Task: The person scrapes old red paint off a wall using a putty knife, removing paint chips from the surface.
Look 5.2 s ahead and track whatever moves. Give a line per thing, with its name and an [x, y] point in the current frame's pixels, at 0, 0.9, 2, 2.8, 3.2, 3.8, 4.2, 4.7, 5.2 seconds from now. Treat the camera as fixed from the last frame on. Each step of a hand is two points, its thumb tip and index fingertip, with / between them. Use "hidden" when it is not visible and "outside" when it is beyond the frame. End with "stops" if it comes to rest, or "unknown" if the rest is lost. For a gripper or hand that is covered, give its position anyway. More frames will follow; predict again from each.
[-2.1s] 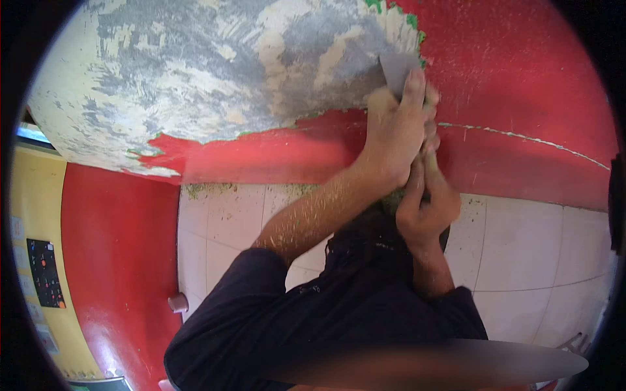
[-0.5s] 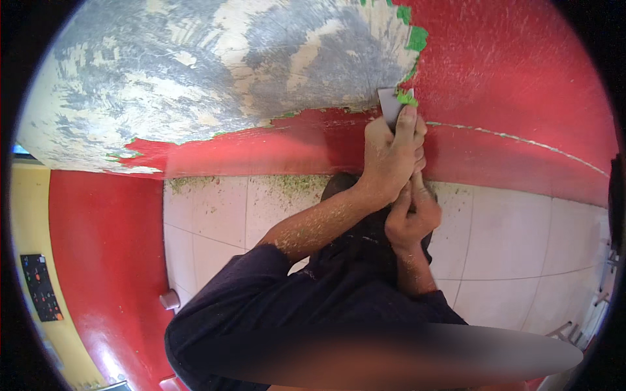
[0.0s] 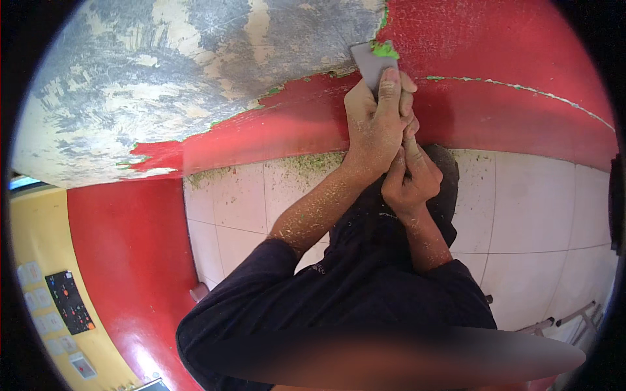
metal putty knife with yellowish handle: [383, 90] [358, 40] [375, 33] [379, 75] [373, 39] [392, 50] [391, 46] [384, 86] [389, 92]
left hand: [390, 69]/[410, 92] [369, 4]/[401, 42] [389, 14]/[414, 46] [403, 40]/[419, 68] [387, 16]/[412, 60] [407, 36]/[424, 66] [410, 22]/[432, 62] [392, 62]/[411, 86] [398, 65]/[414, 88]
right hand: [399, 145]/[408, 122] [396, 131]/[404, 95] [400, 120]/[414, 84] [402, 132]/[416, 101] [403, 127]/[412, 91] [407, 135]/[418, 102] [413, 128]/[427, 94] [403, 149]/[409, 118] [405, 149]/[412, 122]

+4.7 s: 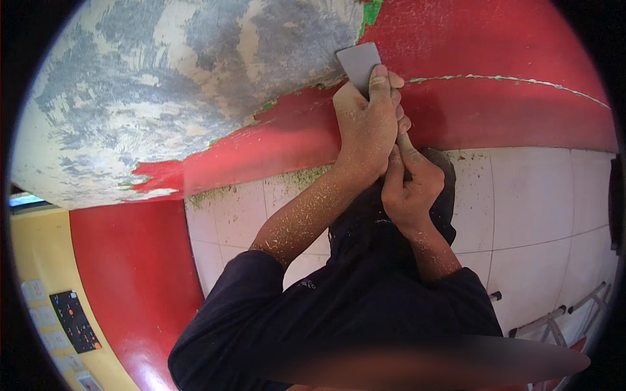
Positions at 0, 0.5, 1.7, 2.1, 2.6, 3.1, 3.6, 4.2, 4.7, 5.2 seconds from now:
metal putty knife with yellowish handle: [372, 92] [377, 97] [371, 112] [365, 105] [367, 65] [365, 37] [356, 87] [347, 70] [341, 7] [359, 23]
left hand: [377, 69]/[397, 90] [382, 71]/[400, 91] [374, 98]/[390, 119] [370, 82]/[389, 104] [379, 37]/[405, 68] [385, 24]/[405, 60] [379, 47]/[392, 71] [358, 24]/[383, 52] outside/[392, 28] [364, 4]/[398, 34]
right hand: [395, 150]/[398, 121] [397, 150]/[401, 124] [391, 162]/[395, 138] [389, 154]/[392, 130] [398, 132]/[407, 99] [397, 128]/[407, 92] [386, 140]/[396, 110] [389, 124]/[389, 87] [385, 109]/[392, 69] [391, 111]/[402, 74]

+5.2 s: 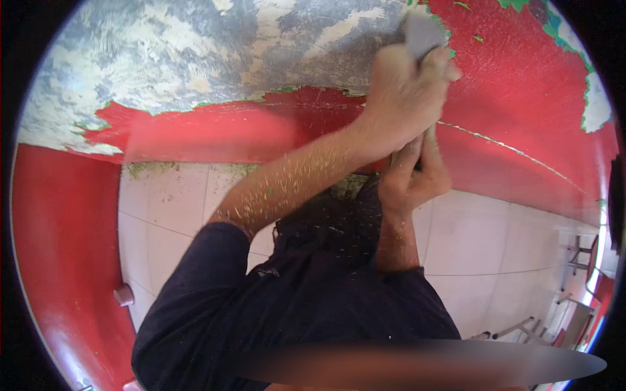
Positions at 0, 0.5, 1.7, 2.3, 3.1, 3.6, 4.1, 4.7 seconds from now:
metal putty knife with yellowish handle: [419, 63] [419, 79] [415, 55] [420, 79] [466, 31] [413, 85] [427, 46] [493, 181]
left hand: [437, 55]/[440, 84] [439, 57]/[446, 86] [434, 48]/[445, 76] [447, 55]/[451, 82] [482, 45]/[477, 70] [447, 63]/[444, 92] [449, 49]/[446, 83] [444, 57]/[464, 42]
right hand: [407, 134]/[425, 111] [415, 136]/[427, 113] [418, 130]/[415, 112] [427, 129]/[415, 121] [444, 117]/[437, 105] [415, 133]/[435, 110] [416, 121]/[433, 100] [483, 200]/[489, 184]

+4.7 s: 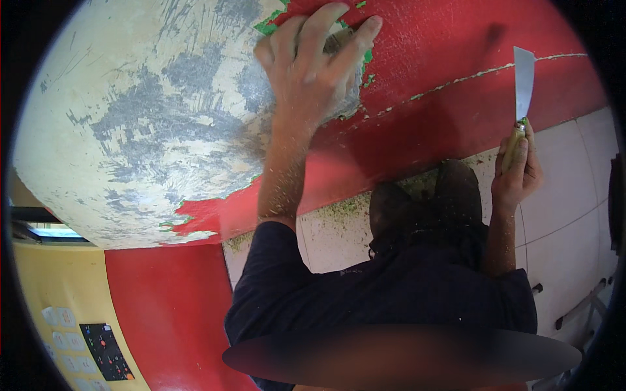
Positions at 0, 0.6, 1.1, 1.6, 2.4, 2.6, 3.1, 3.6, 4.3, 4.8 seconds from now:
metal putty knife with yellowish handle: [521, 112] [537, 168] [535, 197] [516, 176] [343, 73] [339, 85] [333, 87] [328, 82] [322, 99] [330, 79]
left hand: [362, 45]/[360, 19] [378, 72]/[366, 39] [368, 85]/[359, 76] [377, 83]/[373, 90] [314, 57]/[356, 47] [314, 48]/[352, 57] [313, 38]/[350, 57] [311, 53]/[337, 56] [300, 54]/[327, 70] [320, 50]/[348, 59]
right hand: [522, 139]/[521, 118] [534, 199]/[536, 171] [530, 225]/[534, 201] [514, 203]/[518, 180] [379, 125]/[371, 101] [372, 121]/[365, 99] [371, 126]/[361, 105] [361, 131]/[352, 112] [353, 127]/[342, 107] [369, 128]/[362, 109]

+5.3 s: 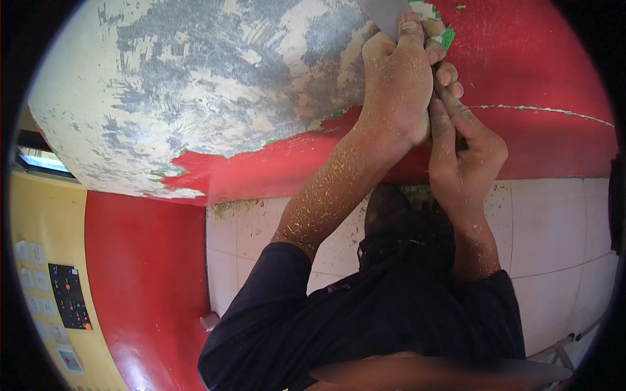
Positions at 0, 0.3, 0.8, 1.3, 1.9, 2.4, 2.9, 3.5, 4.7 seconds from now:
metal putty knife with yellowish handle: [407, 47] [421, 57] [418, 50] [416, 75] [414, 63] [418, 77] [410, 36] [402, 50] [425, 56]
left hand: [403, 16]/[435, 36] [418, 28]/[446, 47] [423, 26]/[443, 49] [420, 33]/[439, 56] [424, 32]/[443, 53] [423, 35]/[441, 58] [416, 8]/[441, 35] [404, 6]/[425, 31] [431, 17]/[460, 41]
right hand: [437, 111]/[433, 86] [443, 117]/[441, 96] [446, 117]/[442, 99] [443, 118]/[440, 98] [446, 120]/[440, 99] [444, 123]/[439, 102] [443, 98]/[437, 78] [432, 101]/[427, 81] [452, 92]/[440, 90]

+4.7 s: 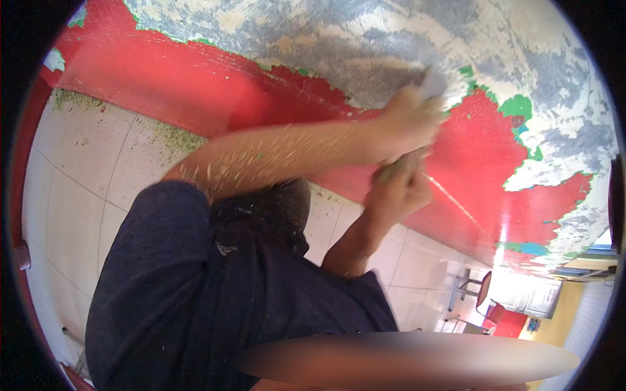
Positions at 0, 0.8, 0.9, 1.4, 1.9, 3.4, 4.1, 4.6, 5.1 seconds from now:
metal putty knife with yellowish handle: [423, 106] [436, 96] [440, 96] [438, 107] [427, 110] [418, 91] [425, 87] [434, 80] [439, 93]
left hand: [454, 99]/[448, 121] [456, 98]/[449, 120] [453, 101]/[449, 121] [453, 108]/[448, 126] [461, 102]/[454, 113] [439, 62]/[443, 84] [441, 75]/[440, 85] [451, 72]/[447, 82] [464, 67]/[458, 81]
right hand: [421, 140]/[409, 129] [418, 139]/[420, 123] [418, 138]/[420, 123] [417, 150]/[417, 133] [424, 141]/[402, 141] [393, 135]/[408, 117] [392, 131]/[410, 116] [396, 129]/[413, 118] [412, 121]/[436, 109]

